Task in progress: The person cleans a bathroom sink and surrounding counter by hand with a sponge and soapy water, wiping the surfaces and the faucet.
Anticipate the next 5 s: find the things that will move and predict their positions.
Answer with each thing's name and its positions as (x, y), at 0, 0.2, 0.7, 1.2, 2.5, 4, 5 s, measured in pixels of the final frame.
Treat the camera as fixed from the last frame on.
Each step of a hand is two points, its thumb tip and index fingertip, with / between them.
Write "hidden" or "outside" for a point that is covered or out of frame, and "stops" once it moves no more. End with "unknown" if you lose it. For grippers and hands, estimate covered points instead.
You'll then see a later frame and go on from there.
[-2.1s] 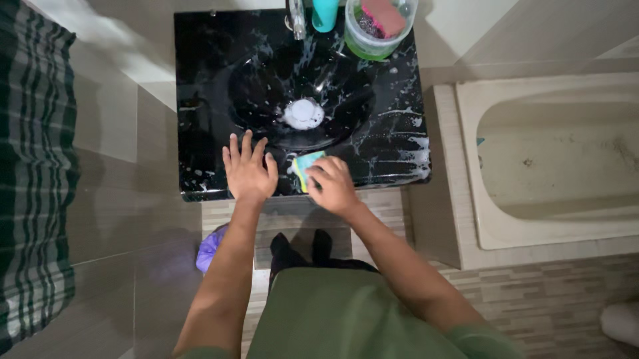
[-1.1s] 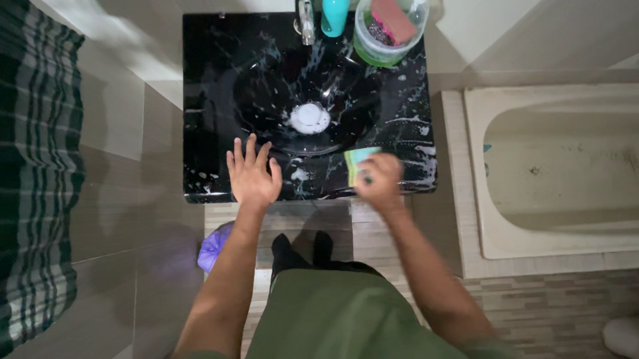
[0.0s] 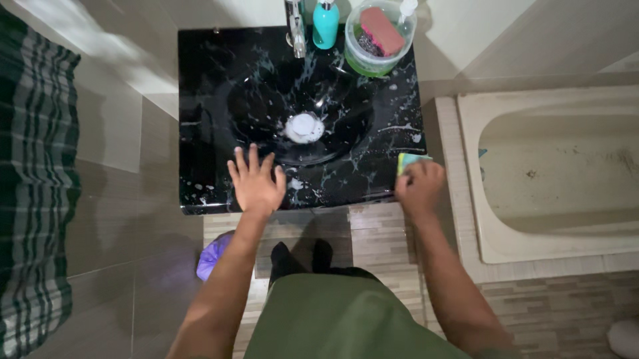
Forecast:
yellow and green sponge: (413, 167) (342, 159) (412, 147) (327, 162) (357, 154) (399, 161) (344, 177)
right hand: (405, 175)/(406, 173) (341, 172)/(340, 164) (403, 154)/(404, 150) (327, 174)/(328, 167) (352, 165)/(353, 161) (390, 172)/(391, 167) (341, 191)/(341, 182)

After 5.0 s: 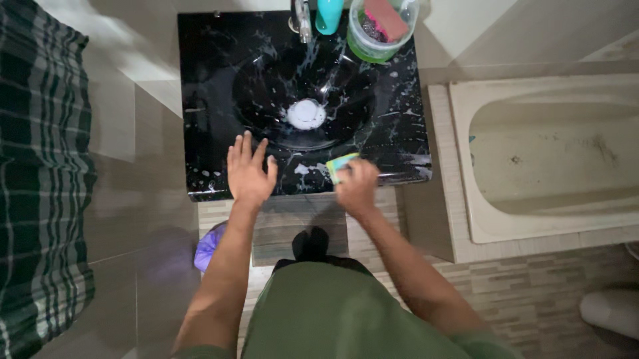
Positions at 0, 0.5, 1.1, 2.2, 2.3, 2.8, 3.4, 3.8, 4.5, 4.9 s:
yellow and green sponge: (343, 168) (426, 167) (348, 164) (423, 143) (418, 142) (368, 140) (332, 152) (426, 130) (408, 128) (342, 146)
left hand: (271, 158)/(265, 139) (262, 158)/(254, 138) (259, 158)/(250, 137) (294, 167)/(284, 144) stops
right hand: (340, 182)/(341, 173) (415, 177)/(419, 168) (347, 179)/(347, 172) (415, 150)/(418, 143) (409, 150)/(412, 142) (367, 152)/(367, 144) (335, 165)/(331, 155) (419, 138)/(420, 128) (401, 139)/(399, 128) (341, 165)/(336, 151)

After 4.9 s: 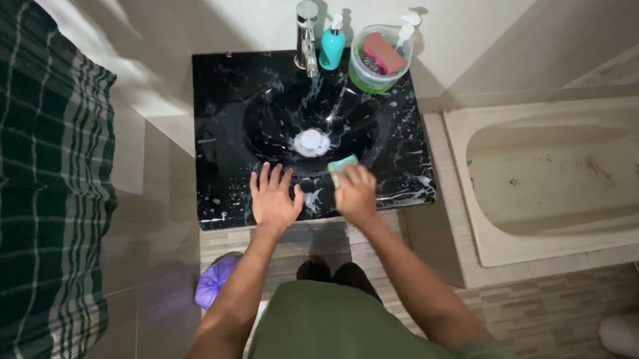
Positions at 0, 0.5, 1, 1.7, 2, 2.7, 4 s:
yellow and green sponge: (343, 170) (410, 144) (392, 151) (377, 154) (406, 141) (416, 140) (396, 157)
right hand: (343, 188)/(338, 174) (396, 156)/(403, 141) (376, 168)/(388, 149) (362, 174)/(373, 153) (381, 157)/(402, 137) (391, 153)/(414, 136) (379, 176)/(394, 154)

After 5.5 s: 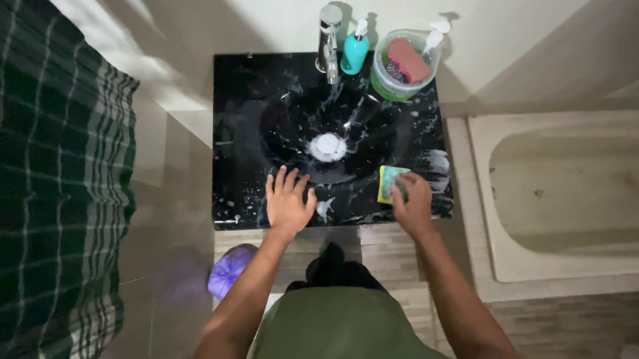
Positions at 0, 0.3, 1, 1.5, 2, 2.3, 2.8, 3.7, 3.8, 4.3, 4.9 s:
yellow and green sponge: (393, 184) (382, 194) (382, 194) (382, 194) (382, 194) (382, 194) (382, 194) (382, 194) (382, 194) (382, 194) (376, 190)
teal soap pump bottle: (354, 52) (354, 52) (354, 49) (358, 67) (347, 109) (296, 119) (222, 112) (211, 77) stops
clear dish soap tub with pump and pink sponge: (403, 67) (403, 67) (399, 73) (399, 72) (397, 76) (379, 95) (302, 134) (261, 77) stops
left hand: (311, 191)/(306, 176) (326, 156)/(324, 144) (367, 42)/(350, 25) (369, 58)/(361, 47) (353, 101)/(343, 87) (298, 110)/(287, 99) (216, 100)/(203, 90) (209, 65)/(199, 59) (213, 72)/(201, 60) (235, 118)/(221, 105) (299, 185)/(293, 175)
right hand: (393, 189)/(396, 179) (409, 136)/(421, 125) (427, 78)/(419, 79) (423, 75)/(414, 77) (408, 83)/(408, 82) (395, 102)/(396, 88) (316, 136)/(316, 115) (271, 75)/(272, 75) (273, 74)/(274, 74) (315, 129)/(321, 112) (366, 202)/(373, 179)

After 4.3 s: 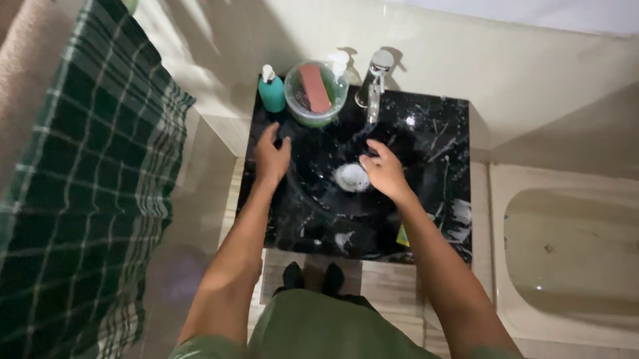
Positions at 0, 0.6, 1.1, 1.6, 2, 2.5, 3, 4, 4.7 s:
yellow and green sponge: (405, 234) (408, 225) (416, 188) (442, 183) (461, 191) (444, 204) (436, 189) (456, 191) (459, 200)
left hand: (288, 137)/(276, 122) (340, 212)/(334, 201) (339, 209)/(330, 197) (333, 206)/(325, 193) stops
right hand: (363, 159)/(370, 143) (402, 239)/(412, 218) (412, 197)/(416, 181) (436, 193)/(449, 176) (450, 201)/(468, 184) (445, 218)/(455, 197) (434, 205)/(445, 184) (461, 209)/(462, 196) (462, 215)/(463, 206)

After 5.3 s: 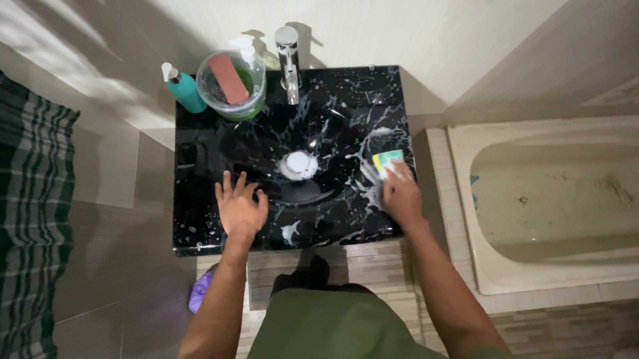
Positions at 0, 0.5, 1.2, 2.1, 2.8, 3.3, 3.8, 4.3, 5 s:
yellow and green sponge: (389, 165) (372, 153) (380, 148) (380, 159) (376, 158) (385, 131) (400, 136) (366, 117) (364, 114)
left hand: (260, 190)/(255, 184) (261, 191)/(256, 184) (261, 191)/(256, 183) (262, 189)/(257, 183) (262, 190)/(258, 183) (262, 187)/(257, 181) (261, 186)/(256, 180) (261, 185)/(254, 176) (260, 184)/(252, 171)
right hand: (388, 177)/(386, 168) (370, 167)/(368, 158) (376, 162)/(376, 152) (377, 174)/(377, 165) (372, 170)/(372, 163) (379, 143)/(382, 137) (395, 149)/(396, 145) (363, 130)/(364, 123) (361, 128)/(361, 121)

